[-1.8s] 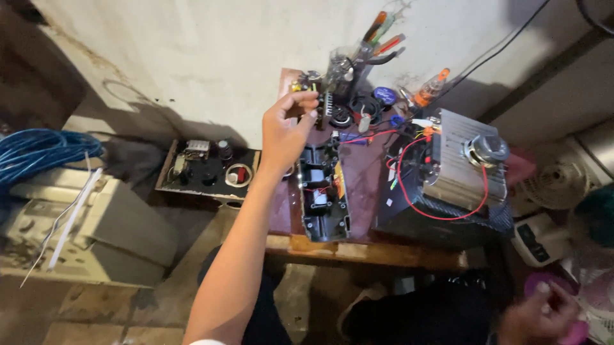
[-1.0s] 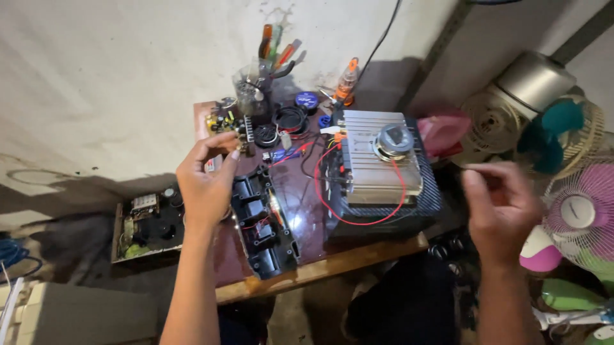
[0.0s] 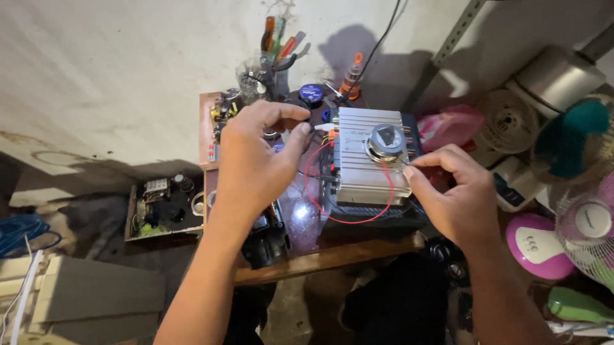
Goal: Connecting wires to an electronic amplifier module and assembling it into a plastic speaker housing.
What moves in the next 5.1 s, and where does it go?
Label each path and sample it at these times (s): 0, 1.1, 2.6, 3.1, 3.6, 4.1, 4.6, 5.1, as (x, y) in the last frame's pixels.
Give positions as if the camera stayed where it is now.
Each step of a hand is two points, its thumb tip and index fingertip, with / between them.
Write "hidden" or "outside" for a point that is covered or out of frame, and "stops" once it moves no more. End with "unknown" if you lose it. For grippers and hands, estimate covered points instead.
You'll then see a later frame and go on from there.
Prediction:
red speaker wire: (331, 218) (382, 169) (377, 167) hidden hidden hidden hidden hidden
left hand: (305, 129)/(310, 117) (391, 171)/(366, 167) (376, 166)/(374, 167) (373, 166)/(373, 167) (368, 167)/(370, 171) (366, 166)/(369, 169) (314, 137)/(313, 144) (298, 142)/(298, 149)

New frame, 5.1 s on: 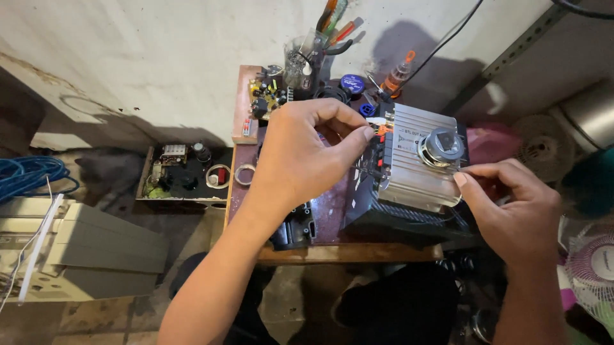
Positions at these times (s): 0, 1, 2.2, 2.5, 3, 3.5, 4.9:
red speaker wire: hidden (361, 155) (347, 196) (349, 192) (349, 191) (348, 191) (322, 193)
left hand: (369, 132)/(365, 139) (365, 138)/(364, 146) (461, 267)/(461, 265) (464, 285)/(463, 282) (452, 297)/(455, 290) (445, 290)/(442, 282) (366, 103)/(367, 105)
right hand: (463, 175)/(462, 176) (470, 177)/(470, 180) (442, 255)/(438, 251) (446, 253)/(436, 242) (450, 274)/(442, 257) (488, 253)/(486, 242) (469, 130)/(466, 122)

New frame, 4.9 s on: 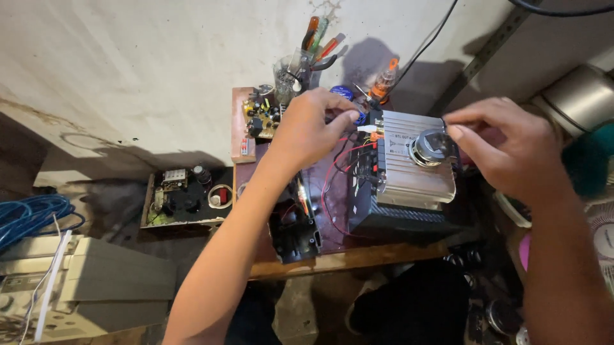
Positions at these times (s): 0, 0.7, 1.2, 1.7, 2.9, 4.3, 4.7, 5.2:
left hand: (354, 114)/(356, 115) (372, 129)/(368, 130) (370, 127)/(360, 135) (367, 125)/(352, 137) (363, 120)/(364, 124) (355, 209)/(346, 212) (323, 242)/(335, 251) (320, 247)/(328, 253)
right hand: (453, 129)/(449, 122) (400, 121)/(394, 113) (393, 124)/(389, 114) (393, 123)/(389, 114) (393, 124)/(388, 113) (500, 127)/(503, 122) (513, 179)/(515, 172) (511, 195)/(511, 190)

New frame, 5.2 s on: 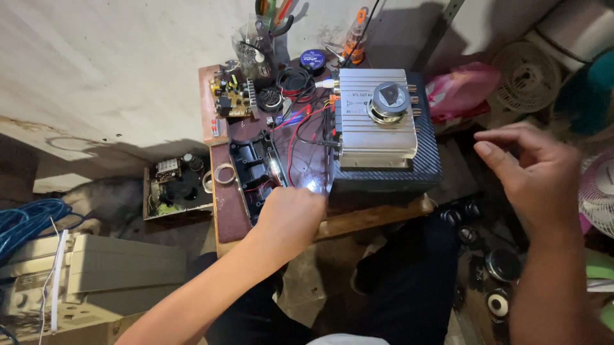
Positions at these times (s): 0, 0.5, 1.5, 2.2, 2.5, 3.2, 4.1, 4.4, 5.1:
red speaker wire: (290, 168) (301, 162) (302, 145) (291, 125) (279, 136) stops
thin black speaker wire: hidden (395, 192) (392, 176) (419, 167) stops
left hand: (298, 218)/(305, 224) (370, 201)/(376, 203) (382, 163)/(388, 157) (377, 120)/(379, 112) (381, 118)/(382, 110) (380, 115)/(380, 108) (371, 124)/(383, 120) (368, 125)/(380, 123) (377, 121)/(386, 118)
right hand: (479, 142)/(479, 137) (432, 192)/(424, 180) (406, 175)/(413, 164) (413, 117)/(411, 112) (411, 114)/(410, 110) (409, 114)/(412, 109) (406, 116)/(413, 112) stops

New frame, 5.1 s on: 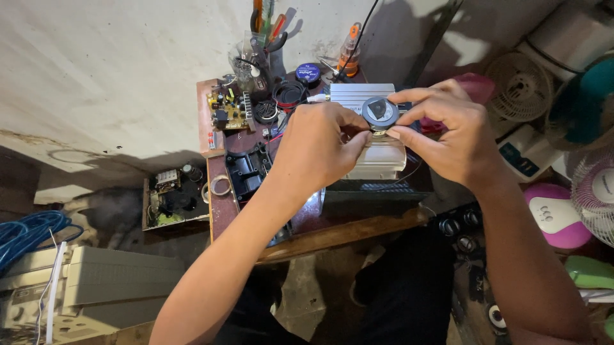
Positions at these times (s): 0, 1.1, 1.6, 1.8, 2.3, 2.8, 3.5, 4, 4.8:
small round speaker driver: (379, 115) (381, 115) (379, 117) (381, 115) (381, 116) (382, 115) (382, 115) (382, 115) (379, 95)
red speaker wire: (270, 147) (323, 181) (323, 183) (322, 183) (323, 183) (321, 181) (322, 182) (321, 182) (313, 182)
thin black speaker wire: (408, 175) (409, 172) (408, 174) (410, 172) (408, 172) (406, 172) (406, 174) (406, 174) (371, 179)
left hand: (364, 134)/(373, 132) (371, 133)/(376, 98) (370, 132)/(376, 101) (372, 135)/(377, 104) (372, 133)/(378, 102) (369, 133)/(379, 100) (370, 132)/(378, 98) (370, 136)/(379, 100) (367, 103)/(365, 93)
right hand: (390, 131)/(399, 125) (390, 129)/(401, 125) (389, 130)/(398, 125) (390, 131)/(401, 126) (390, 129)/(401, 125) (390, 128)/(402, 125) (391, 127)/(403, 126) (390, 128)/(401, 126) (393, 99)/(400, 90)

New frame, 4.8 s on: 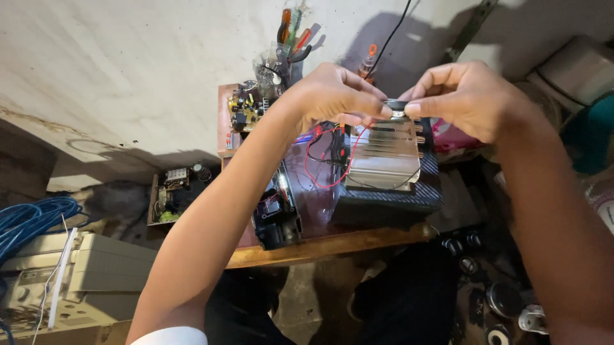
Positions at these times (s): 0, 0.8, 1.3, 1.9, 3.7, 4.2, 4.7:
red speaker wire: (325, 187) (325, 186) (325, 187) (322, 189) (297, 186) stops
left hand: (388, 113)/(385, 105) (389, 111)/(384, 103) (391, 112)/(386, 105) (385, 129)/(399, 96) unknown
right hand: (410, 113)/(417, 106) (412, 109)/(417, 101) (411, 110)/(416, 103) (403, 130)/(416, 118) (445, 207)/(449, 185) (465, 190)/(469, 167) (454, 135)/(454, 123)

